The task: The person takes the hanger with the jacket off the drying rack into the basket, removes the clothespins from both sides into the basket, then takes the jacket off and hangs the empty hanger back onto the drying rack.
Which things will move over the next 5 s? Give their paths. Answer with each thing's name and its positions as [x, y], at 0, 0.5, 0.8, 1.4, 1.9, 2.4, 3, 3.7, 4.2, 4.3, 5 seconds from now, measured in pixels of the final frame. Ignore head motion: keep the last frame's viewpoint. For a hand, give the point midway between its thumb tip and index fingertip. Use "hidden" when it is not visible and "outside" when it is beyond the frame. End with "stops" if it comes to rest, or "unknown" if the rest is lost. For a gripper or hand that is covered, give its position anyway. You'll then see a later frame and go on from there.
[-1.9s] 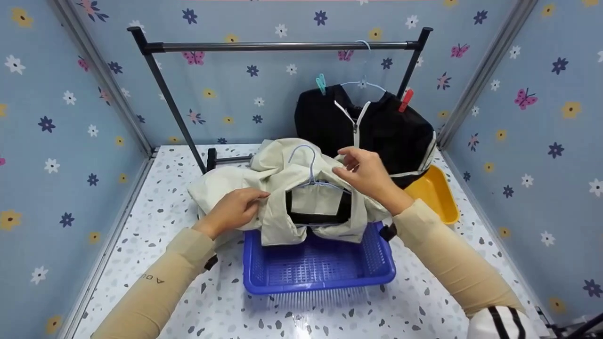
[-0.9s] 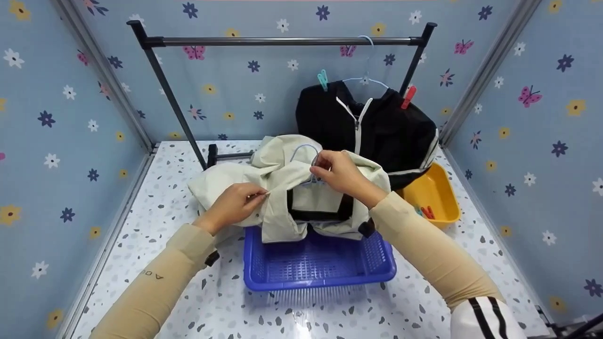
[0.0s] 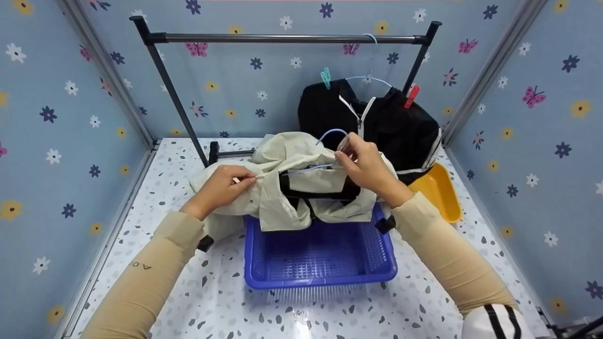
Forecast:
light blue wire hanger: [332, 177] [327, 176] [326, 176] [332, 172] [335, 169] [339, 165] [331, 161] [296, 158] [291, 131] [293, 123] [328, 93]
left hand: [249, 176] [269, 167] [273, 170] [255, 169] [249, 168] [250, 176] [255, 186] [263, 192] [268, 197] stops
right hand: [331, 149] [326, 150] [323, 151] [336, 149] [342, 150] [348, 147] [341, 138] [315, 123] [297, 106] [296, 101] [325, 74]

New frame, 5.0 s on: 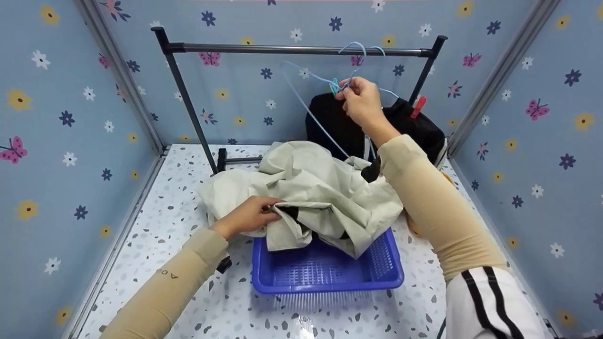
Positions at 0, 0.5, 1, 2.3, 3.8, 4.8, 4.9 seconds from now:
light blue wire hanger: [337, 102] [347, 98] [337, 104] [297, 110] [250, 105] stops
left hand: [279, 206] [279, 207] [278, 207] [278, 206] [278, 239] [222, 174] [222, 178]
right hand: [335, 84] [344, 80] [334, 103] [308, 147] [314, 160] [363, 165] [360, 168]

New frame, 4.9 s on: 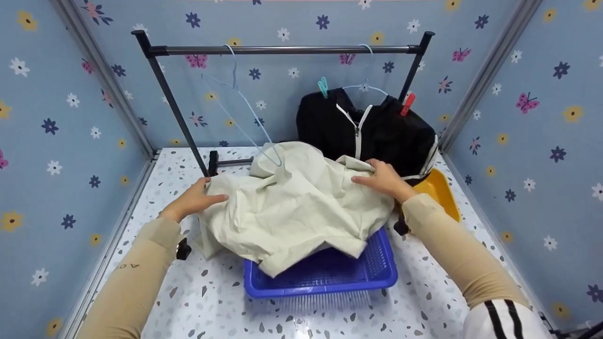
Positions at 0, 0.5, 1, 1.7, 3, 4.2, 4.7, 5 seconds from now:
left hand: [212, 182] [204, 188] [197, 198] [190, 160] [292, 231] [280, 214] [269, 204] [269, 206]
right hand: [352, 167] [354, 170] [355, 164] [343, 163] [317, 236] [303, 165] stops

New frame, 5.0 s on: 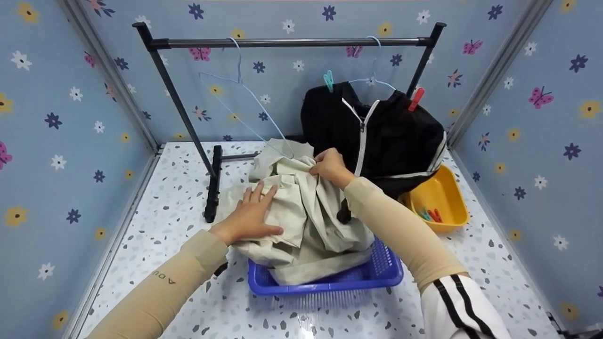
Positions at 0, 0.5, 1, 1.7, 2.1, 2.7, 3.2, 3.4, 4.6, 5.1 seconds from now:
left hand: [273, 202] [270, 198] [267, 193] [234, 196] [243, 191] [258, 185] [244, 168] [249, 165] [286, 222] [272, 213]
right hand: [306, 164] [315, 154] [320, 188] [323, 219] [319, 220] [316, 213] [313, 208] [315, 210] [308, 156] [314, 159]

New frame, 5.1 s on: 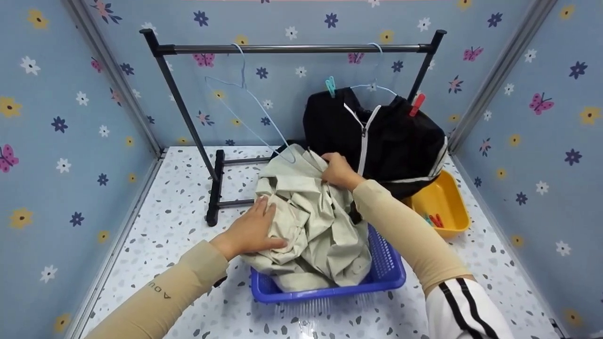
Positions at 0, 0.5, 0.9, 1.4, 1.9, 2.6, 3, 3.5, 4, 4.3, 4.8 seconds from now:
beige jacket: [311, 220] [314, 213] [316, 217] [316, 224] [313, 226] [319, 229] [318, 228] [319, 226] [318, 226] [318, 228] [319, 236]
left hand: [274, 217] [274, 216] [275, 216] [272, 209] [283, 206] [285, 205] [285, 205] [284, 207] [272, 201] [278, 183] [299, 200]
right hand: [315, 164] [327, 147] [333, 176] [323, 212] [310, 249] [324, 173] [323, 168] [326, 164] [345, 195] [348, 223] [340, 252]

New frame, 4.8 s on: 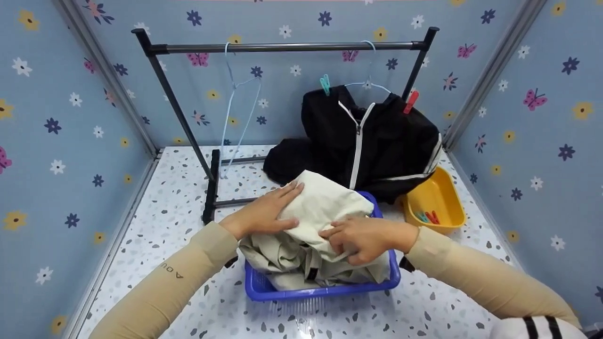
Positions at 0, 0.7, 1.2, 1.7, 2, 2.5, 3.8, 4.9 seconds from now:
beige jacket: [315, 234] [317, 243] [318, 248] [318, 248] [318, 247] [317, 248] [314, 243] [316, 241]
left hand: [294, 198] [291, 224] [295, 239] [295, 238] [284, 242] [284, 245] [281, 242] [291, 178]
right hand: [335, 249] [314, 232] unknown

